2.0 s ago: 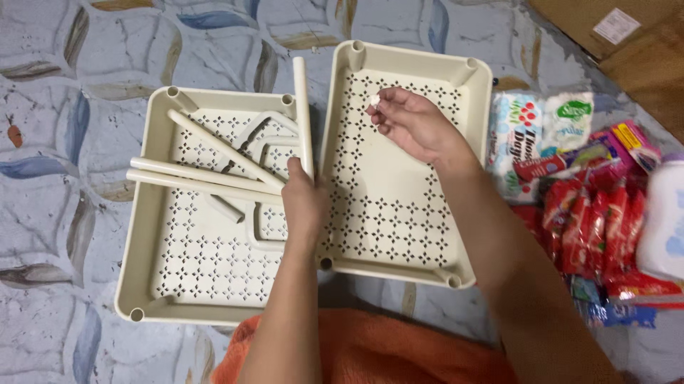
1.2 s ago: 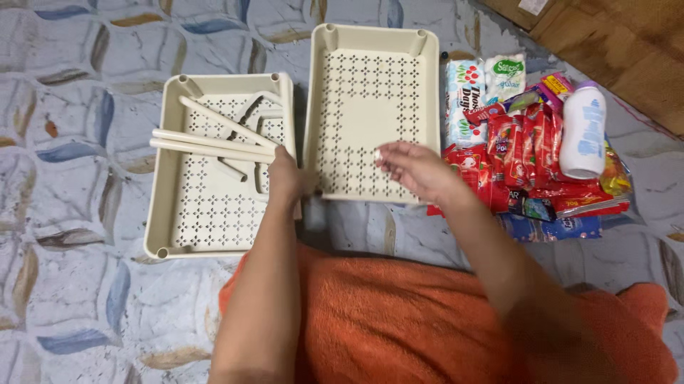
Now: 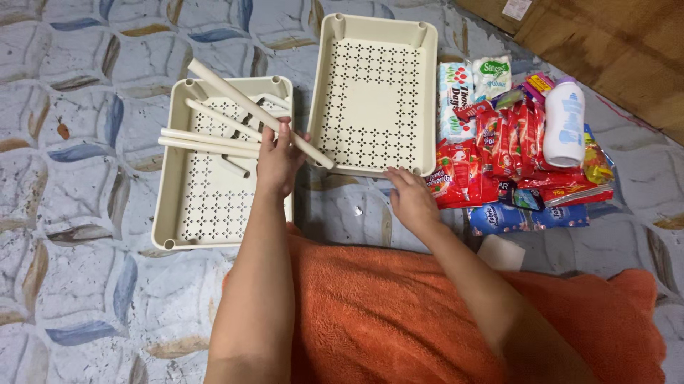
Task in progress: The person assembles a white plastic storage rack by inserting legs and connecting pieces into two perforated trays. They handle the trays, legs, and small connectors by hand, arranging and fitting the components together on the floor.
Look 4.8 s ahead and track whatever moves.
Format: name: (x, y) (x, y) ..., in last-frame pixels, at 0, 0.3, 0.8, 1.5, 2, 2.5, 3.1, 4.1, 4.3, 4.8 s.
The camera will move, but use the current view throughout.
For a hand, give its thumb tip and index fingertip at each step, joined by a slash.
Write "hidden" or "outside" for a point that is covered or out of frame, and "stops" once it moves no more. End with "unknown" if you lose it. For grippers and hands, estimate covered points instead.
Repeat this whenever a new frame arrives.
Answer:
white plastic leg tube: (261, 114) (270, 115) (263, 122) (252, 126) (245, 119) (312, 124) stops
white plastic leg tube: (217, 148) (217, 148) (217, 148) (217, 148) (217, 148) (217, 148) (217, 148) (217, 148) (220, 150) (208, 138)
left hand: (283, 125)/(288, 121) (284, 123)/(293, 117) (259, 116)/(269, 120) (242, 121)/(263, 122) (247, 118)/(263, 121) (324, 138)/(317, 127) (324, 139)/(319, 134) (268, 163)/(254, 148) (276, 162)/(259, 147) (262, 150)/(247, 150)

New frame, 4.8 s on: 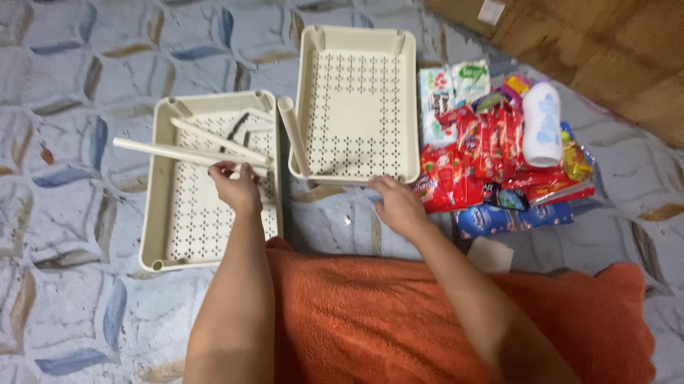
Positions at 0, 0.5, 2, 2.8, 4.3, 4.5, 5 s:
cream perforated plastic tray: (356, 107) (356, 107) (356, 107) (356, 107) (350, 105) (344, 107) (318, 115)
white plastic leg tube: (190, 156) (221, 71) (427, 146) (415, 138) (375, 150) (316, 150) (267, 152)
white plastic leg tube: (214, 156) (214, 156) (214, 156) (207, 159) (121, 119) (91, 132) (97, 86)
white plastic leg tube: (220, 141) (220, 141) (220, 141) (220, 141) (149, 93) (96, 84) (152, 28)
left hand: (246, 164)/(231, 165) (283, 144)/(255, 125) (351, 213)/(359, 177) (231, 156)/(234, 149) (221, 142)/(217, 134) (214, 146)/(207, 137) (258, 132)/(259, 123)
right hand: (378, 204)/(371, 184) (372, 194)/(370, 164) (411, 164)/(417, 158) (399, 161)/(413, 156) (365, 171)/(373, 166) (315, 174)/(321, 169) (367, 160)/(365, 143)

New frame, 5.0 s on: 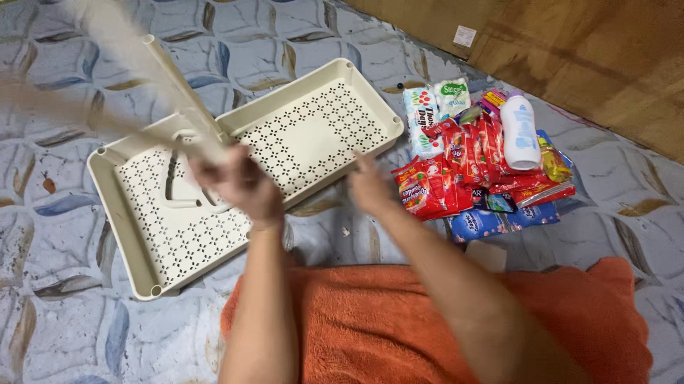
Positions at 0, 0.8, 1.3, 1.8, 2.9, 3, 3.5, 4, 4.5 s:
cream perforated plastic tray: (305, 137) (302, 161) stops
white plastic leg tube: (257, 172) (173, 177) stops
white plastic leg tube: (91, 115) (286, 99) (351, 110) (297, 120) (297, 118) (294, 112) (300, 101) (336, 116) hidden
white plastic leg tube: (144, 62) (351, 144) (438, 121) (430, 130) (410, 144) stops
left hand: (246, 153)/(246, 144) (326, 161)/(324, 151) (350, 173)/(360, 166) (320, 160)/(331, 155) (321, 160)/(299, 134) (318, 162)/(291, 138) (328, 166)/(315, 151) (338, 174)/(332, 155) (313, 161)/(298, 149)
right hand: (353, 176)/(352, 160) (344, 194)/(340, 183) (423, 123)/(427, 119) (412, 144)/(421, 132) (395, 162)/(400, 148) (395, 163)/(400, 150) (403, 239)/(401, 213) (339, 140)/(356, 84) (427, 14)/(434, 7)

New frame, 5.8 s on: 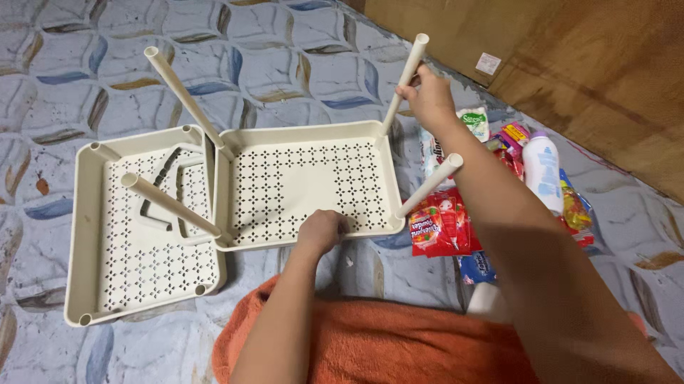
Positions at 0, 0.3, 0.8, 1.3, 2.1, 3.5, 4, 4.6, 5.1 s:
cream perforated plastic tray: (308, 186) (308, 186) (308, 185) (306, 186) (307, 179) (315, 170) stops
cream perforated plastic tray: (145, 226) (145, 226) (145, 226) (145, 226) (145, 226) (140, 207) (7, 170) (131, 69) outside
left hand: (335, 234)/(345, 231) (335, 236)/(345, 231) (336, 238)/(344, 231) (332, 235)/(341, 232) (336, 233)/(344, 227) (182, 262)/(187, 262) (92, 261)/(91, 264) (10, 208)/(54, 208) outside
right hand: (400, 90)/(409, 79) (394, 87)/(405, 74) (395, 88)/(407, 83) (388, 131)/(391, 126) (413, 145)/(414, 149) (404, 224)/(402, 227) (402, 240)/(392, 234) (454, 220)/(436, 215) (420, 225)/(405, 218)

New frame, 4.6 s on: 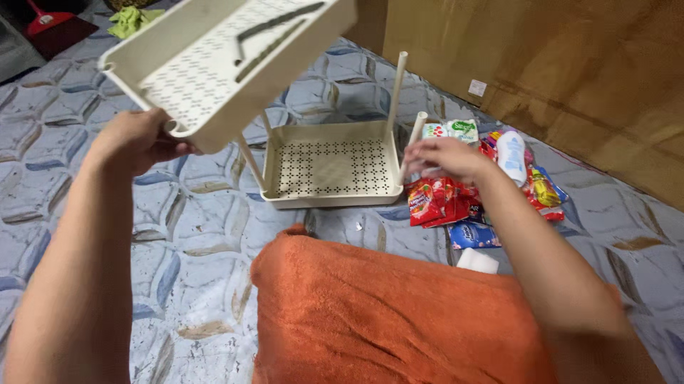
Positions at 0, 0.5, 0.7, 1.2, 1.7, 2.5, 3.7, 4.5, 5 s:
cream perforated plastic tray: (224, 59) (151, 61) (117, 101) (178, 189) (199, 204) stops
pair of U-shaped plastic handles: (273, 39) (273, 39) (273, 39) (273, 39) (273, 39) (200, 167) (90, 235) (108, 295) (108, 295)
left hand: (167, 114)/(181, 123) (133, 121)/(150, 124) (121, 166)/(132, 159) (203, 243)/(197, 243) (229, 259)/(246, 275) (219, 219)/(204, 212) (113, 286)/(100, 294) (175, 229)/(167, 223) (205, 242)/(206, 244)
right hand: (416, 152)/(407, 154) (394, 156)/(386, 157) (371, 191)/(367, 190) (348, 235)/(347, 230) (349, 230)/(351, 229) (231, 203)/(222, 204) (220, 217)/(218, 214) (217, 223)/(219, 216) (245, 215)/(249, 203)

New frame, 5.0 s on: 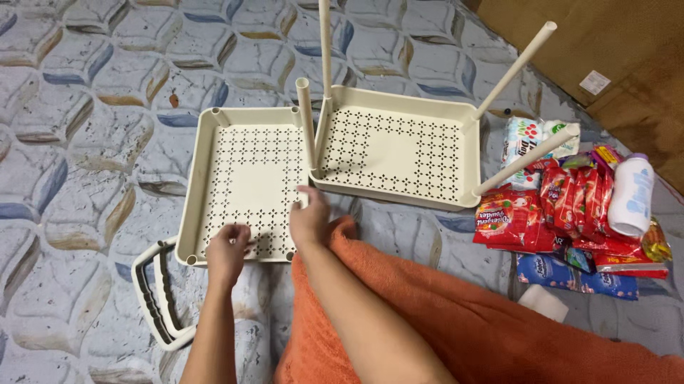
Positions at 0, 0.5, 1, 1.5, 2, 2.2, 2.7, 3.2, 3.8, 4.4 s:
cream perforated plastic tray: (248, 186) (228, 208) (230, 217) (230, 218) (228, 216) stops
left hand: (247, 230)/(247, 230) (219, 277)/(219, 280) (205, 249)/(204, 248) (244, 196)/(241, 190) (253, 188)/(252, 181) (251, 192)/(248, 186) (256, 193)/(252, 191) (267, 198)/(259, 183) (257, 190)/(258, 176) (261, 181)/(257, 175)
right hand: (296, 204)/(302, 189) (281, 216)/(293, 219) (292, 220)/(297, 209) (287, 225)/(292, 212) stops

